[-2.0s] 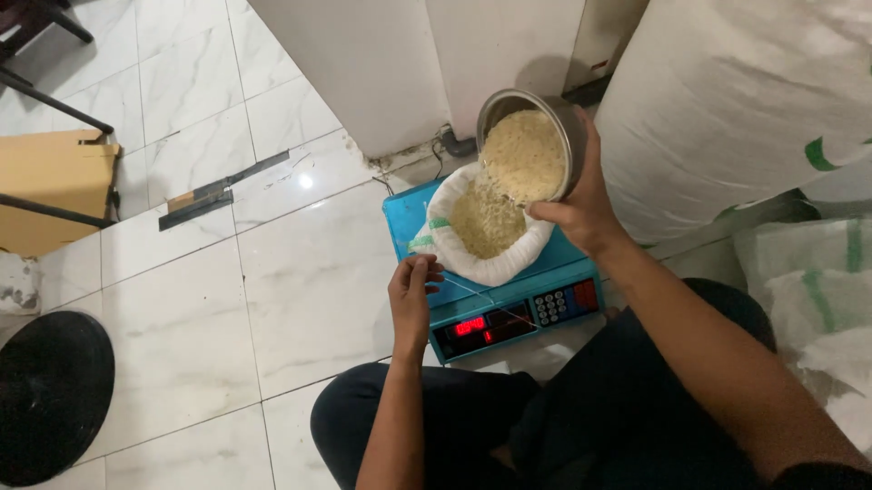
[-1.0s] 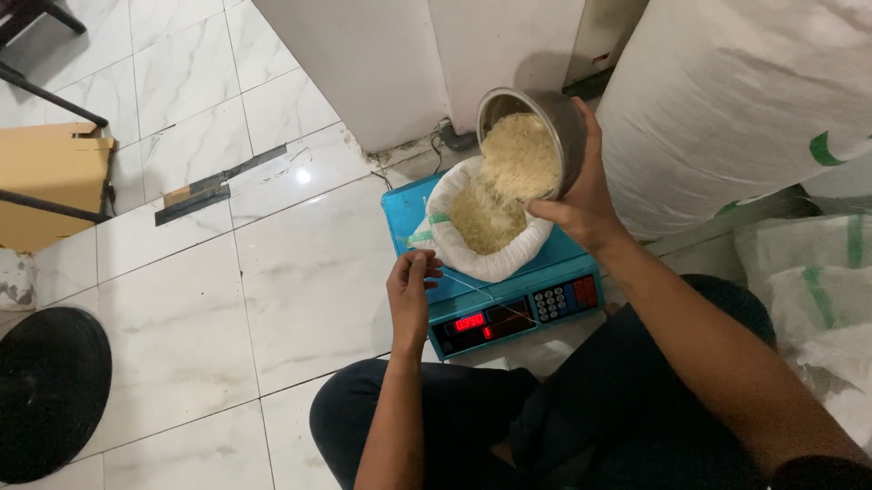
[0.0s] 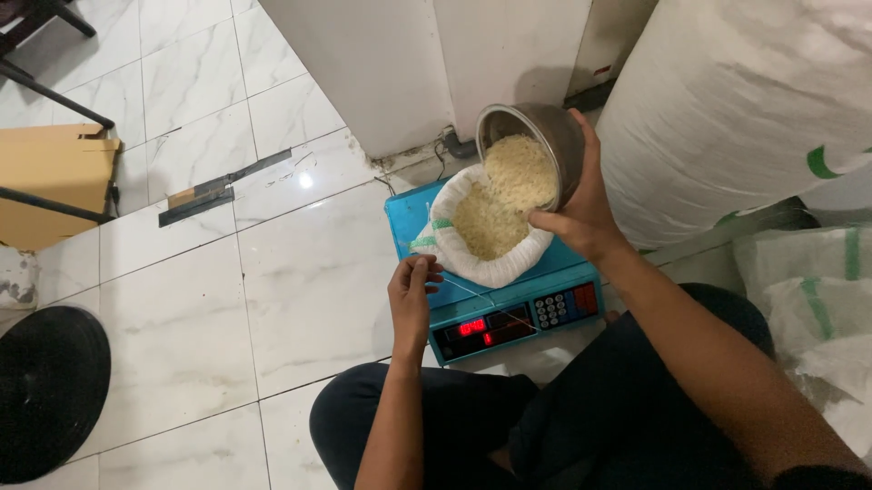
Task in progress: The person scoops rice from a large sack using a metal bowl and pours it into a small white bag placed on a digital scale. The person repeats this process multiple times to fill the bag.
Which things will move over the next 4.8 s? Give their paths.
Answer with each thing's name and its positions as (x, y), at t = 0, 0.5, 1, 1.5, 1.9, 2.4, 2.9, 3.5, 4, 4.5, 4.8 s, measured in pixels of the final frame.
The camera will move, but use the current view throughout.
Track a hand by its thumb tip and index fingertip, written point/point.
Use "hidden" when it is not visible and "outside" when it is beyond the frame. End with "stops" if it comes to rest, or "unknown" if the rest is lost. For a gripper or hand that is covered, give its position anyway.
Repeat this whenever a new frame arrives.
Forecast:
metal bowl: (529, 158) (515, 165) (512, 162) (575, 134) (534, 139) (590, 125) outside outside outside outside (567, 120)
left hand: (421, 259)/(437, 259) (420, 258)/(436, 259) (420, 259)/(436, 259) (419, 258)/(427, 255) (439, 200)/(436, 214) (432, 205)/(406, 215) (796, 100)/outside (745, 141)/(867, 77) (444, 232)/(436, 219) (422, 285)/(429, 288) (437, 278)/(443, 278)
right hand: (523, 218)/(572, 111) (517, 222)/(552, 117) (518, 215)/(546, 119) (552, 198)/(638, 93) (534, 188)/(563, 123) (590, 198)/(616, 110) outside outside outside outside (576, 192)/(633, 72)

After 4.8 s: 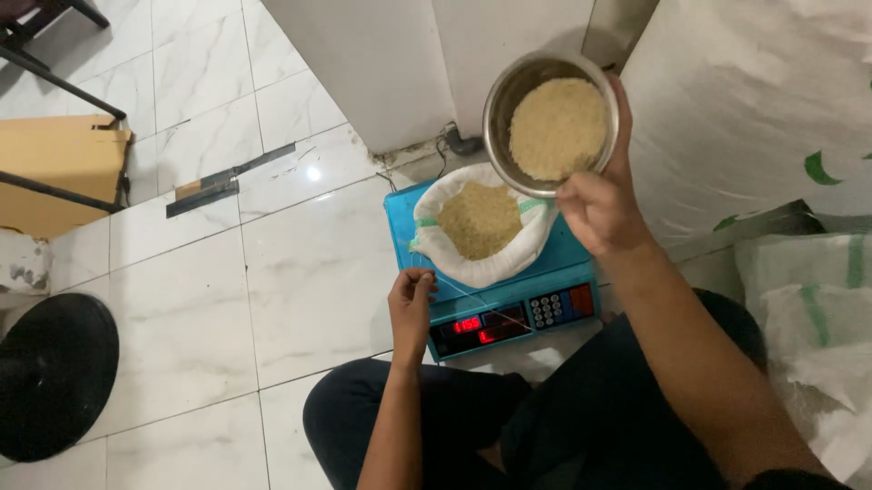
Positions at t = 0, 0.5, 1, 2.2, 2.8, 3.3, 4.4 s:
metal bowl: (550, 124) (526, 154) (520, 161) (518, 154) (506, 148) (499, 149) (516, 186)
small white rice bag: (481, 226) (481, 226) (481, 226) (481, 226) (481, 226) (481, 226) (478, 249)
left hand: (427, 275)/(433, 275) (423, 270)/(442, 269) (418, 268)/(446, 272) (418, 268)/(445, 273) (419, 267)/(446, 272) (418, 267)/(445, 272) (431, 210)/(430, 225)
right hand: (559, 194)/(615, 79) (540, 215)/(582, 110) (534, 217)/(569, 114) (536, 213)/(572, 109) (525, 211)/(553, 104) (517, 202)/(531, 118) (554, 197)/(537, 196)

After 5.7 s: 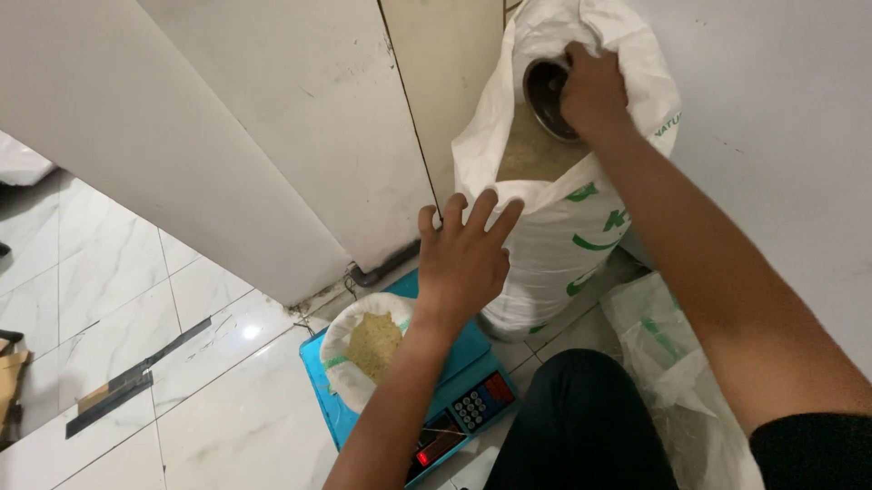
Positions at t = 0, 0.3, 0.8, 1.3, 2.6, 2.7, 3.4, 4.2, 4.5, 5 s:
metal bowl: (549, 98) (533, 121) (532, 101) (521, 25) (387, 285) (387, 285) (389, 289) (389, 292) (388, 295) (384, 296)
left hand: (497, 245)/(513, 202) (503, 261)/(518, 207) (487, 284)/(488, 250) (386, 229)/(370, 199) (291, 425)/(321, 403) (293, 425)/(325, 400) (313, 422)/(342, 397) (320, 420)/(345, 395) (318, 421)/(344, 396) (336, 414)/(347, 395)
right hand: (577, 85)/(567, 51) (542, 117)/(534, 109) (559, 106)/(570, 112) (540, 57)/(530, 28) (402, 345)/(419, 244) (402, 345)/(421, 244) (400, 346)/(418, 250) (403, 347)/(416, 252) (401, 348)/(413, 254) (397, 350)/(408, 256)

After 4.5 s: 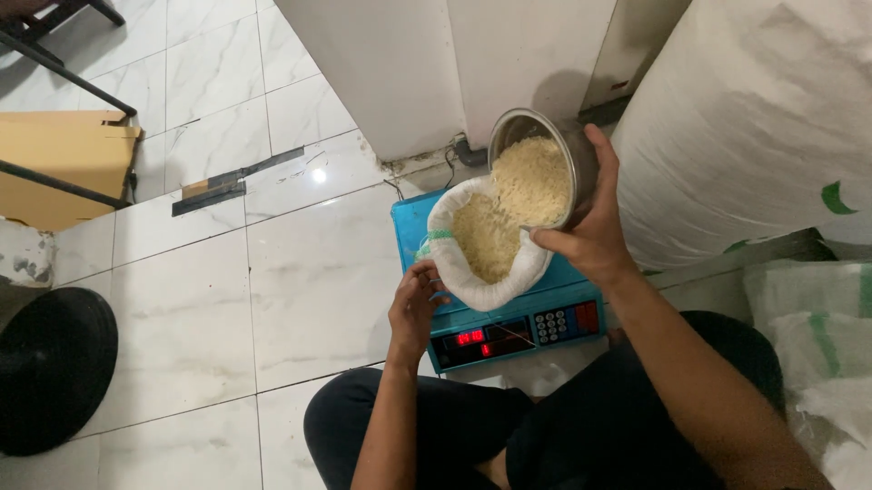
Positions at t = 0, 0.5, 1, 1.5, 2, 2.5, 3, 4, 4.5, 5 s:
metal bowl: (542, 170) (538, 170) (530, 174) (531, 171) (530, 171) (529, 172) (525, 174) (568, 150) (581, 138) (779, 80)
small white rice bag: (486, 245) (486, 245) (486, 245) (486, 245) (486, 245) (486, 245) (486, 245) (486, 245) (499, 230) (500, 239)
left hand: (410, 278)/(436, 262) (430, 278)/(439, 263) (426, 275)/(438, 262) (425, 275)/(438, 263) (425, 276)/(436, 263) (426, 276)/(437, 263) (425, 275)/(437, 262) (411, 256)/(414, 245) (421, 215)/(423, 224) (545, 203)/(520, 156)
right hand: (533, 235)/(596, 128) (529, 237)/(591, 128) (521, 240)/(574, 134) (520, 235)/(572, 132) (524, 235)/(576, 135) (528, 231)/(570, 133) (525, 233)/(562, 137) (558, 213)/(614, 115) (566, 198)/(584, 132) (749, 180)/(751, 184)

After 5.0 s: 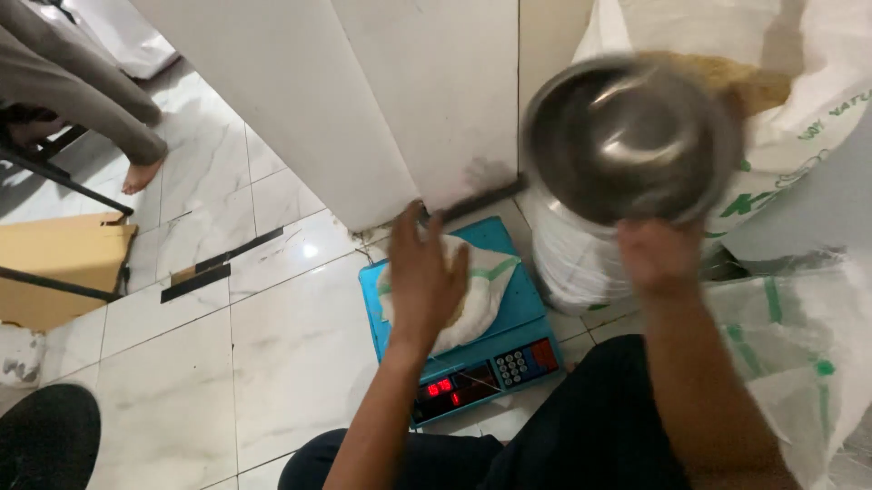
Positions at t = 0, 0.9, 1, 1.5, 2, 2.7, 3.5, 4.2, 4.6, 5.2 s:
metal bowl: (629, 142) (661, 79) (671, 82) (614, 86) (512, 93) (468, 230) (464, 233) (459, 233) stops
left hand: (464, 252)/(439, 217) (597, 231)/(645, 168) (566, 227)/(600, 160) (363, 312)/(370, 308) (383, 326)/(393, 314) (393, 338)/(408, 327) (401, 341)/(414, 329) stops
right hand: (630, 217)/(633, 219) (623, 69)/(655, 46) (612, 94)/(639, 73) unknown

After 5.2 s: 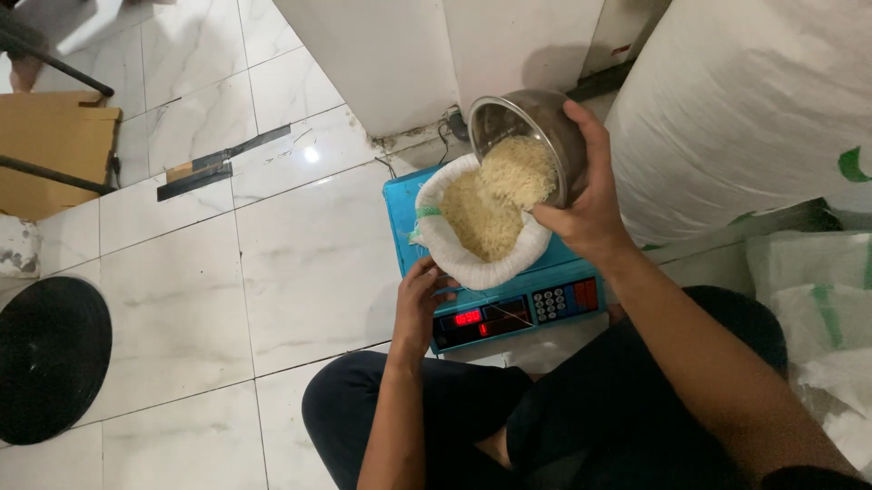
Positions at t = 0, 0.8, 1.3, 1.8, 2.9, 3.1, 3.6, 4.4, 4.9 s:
metal bowl: (526, 148) (518, 154) (513, 158) (574, 129) outside outside outside (564, 99) (538, 133)
left hand: (436, 269)/(448, 253) (435, 268)/(448, 251) (432, 269)/(441, 253) (444, 253)/(443, 247) (769, 158)/outside (739, 201)/outside (435, 210)/(419, 180) (431, 255)/(438, 251) (436, 257)/(441, 257)
right hand: (538, 206)/(574, 103) (533, 208)/(551, 117) (520, 200)/(506, 148) (571, 186)/(595, 107) outside outside outside (592, 168)/(585, 63) (558, 185)/(585, 87)

